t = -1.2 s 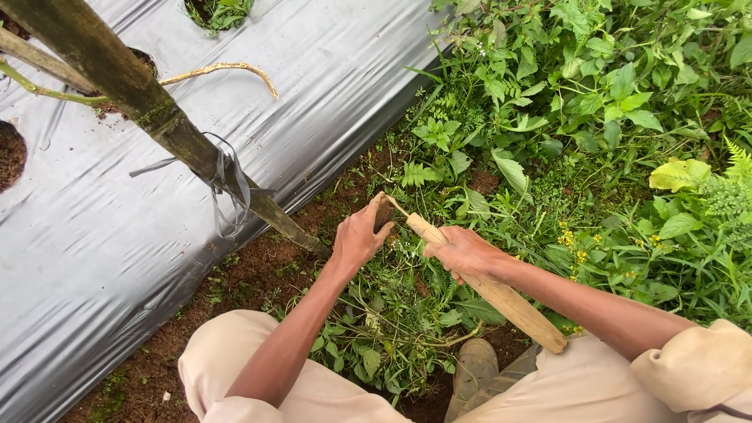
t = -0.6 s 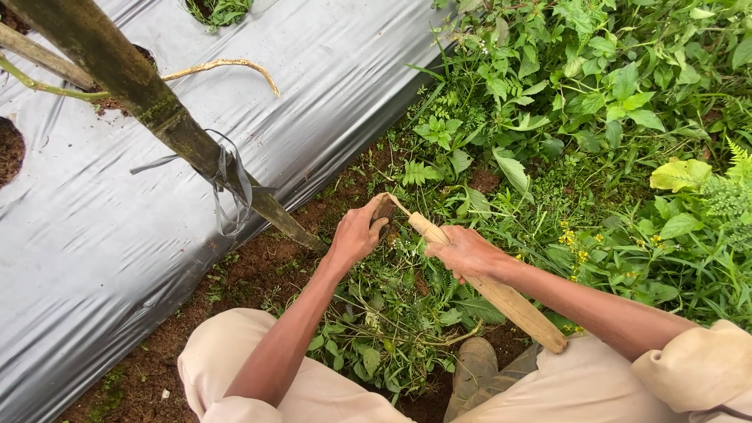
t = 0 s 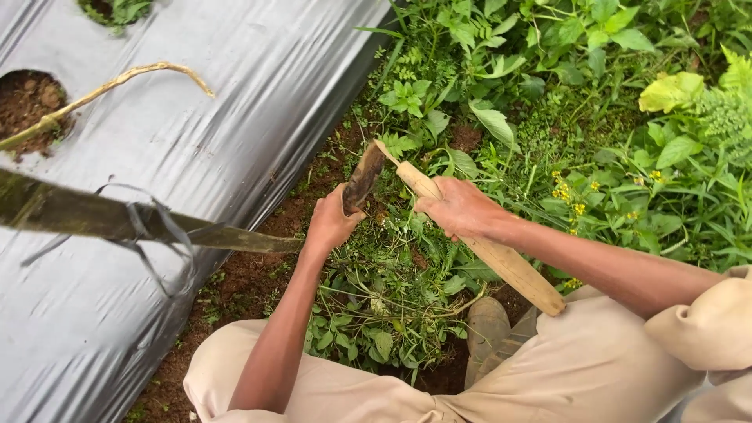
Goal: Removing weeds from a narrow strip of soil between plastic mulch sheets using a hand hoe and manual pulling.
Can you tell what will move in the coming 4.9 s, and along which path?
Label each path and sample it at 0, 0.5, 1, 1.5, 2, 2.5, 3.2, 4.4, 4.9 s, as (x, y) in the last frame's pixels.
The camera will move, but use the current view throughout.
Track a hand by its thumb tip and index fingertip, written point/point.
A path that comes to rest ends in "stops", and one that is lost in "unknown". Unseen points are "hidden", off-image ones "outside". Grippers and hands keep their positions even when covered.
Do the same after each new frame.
hand hoe with wooden handle: (444, 206) (514, 220) (492, 262) (504, 307) (477, 297) (440, 310) (461, 338) (447, 339) (448, 336)
pile of pulled green weeds: (385, 300) (385, 300) (374, 293) (368, 299) (363, 293) (385, 276) (418, 258) (419, 272) (420, 268)
left hand: (367, 219)/(348, 190) (467, 288)/(461, 240) (412, 334)/(428, 296) (392, 330)/(408, 291) (359, 348)/(335, 367) (365, 271)/(349, 291) (445, 274)/(436, 292) (370, 261)/(355, 265) (387, 236)/(353, 204)
right hand: (419, 206)/(428, 203) (497, 214)/(498, 219) (477, 256)/(477, 259) (485, 298)/(492, 302) (476, 275)/(477, 279) (433, 295)/(428, 299) (481, 293)/(471, 295) (482, 299)/(472, 302) (483, 298)/(469, 302)

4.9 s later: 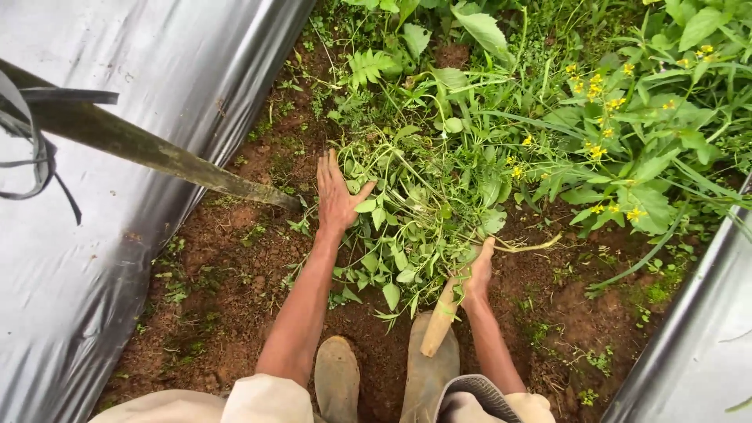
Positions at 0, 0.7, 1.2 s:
hand hoe with wooden handle: (456, 286) (451, 292) (440, 293)
pile of pulled green weeds: (417, 214) (418, 218) (426, 190)
left hand: (375, 181)/(331, 150) (370, 223)/(336, 205) (429, 185)/(376, 224)
right hand: (492, 237)/(475, 247) (469, 230)/(475, 239) (457, 230)/(459, 239)

